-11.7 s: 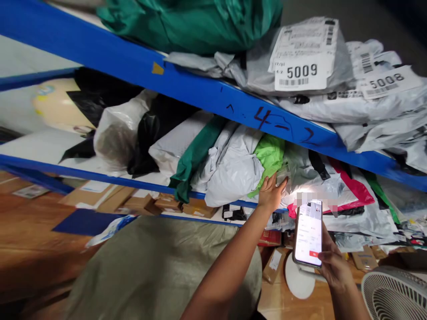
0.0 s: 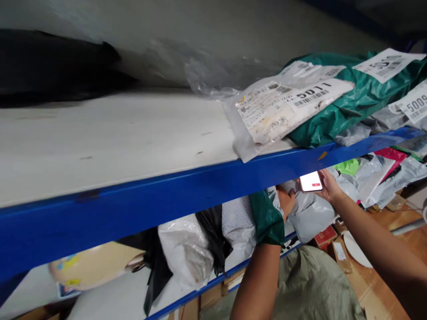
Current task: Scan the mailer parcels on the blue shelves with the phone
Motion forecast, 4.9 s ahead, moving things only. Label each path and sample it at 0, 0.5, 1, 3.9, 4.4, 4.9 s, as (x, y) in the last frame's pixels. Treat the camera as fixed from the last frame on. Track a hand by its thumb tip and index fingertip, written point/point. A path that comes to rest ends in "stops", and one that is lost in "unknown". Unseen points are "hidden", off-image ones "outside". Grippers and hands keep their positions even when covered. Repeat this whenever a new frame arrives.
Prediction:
smartphone: (310, 180) (314, 192) (319, 207) (325, 233) (359, 260) (370, 274)
thin white labeled mailer: (280, 194) (277, 187) (279, 187) hidden hidden (281, 182)
right hand: (313, 166)/(302, 168) (320, 208)/(312, 181) (324, 236)/(315, 194) (339, 267)/(316, 209) (373, 296)/(346, 232) (395, 308)/(355, 249)

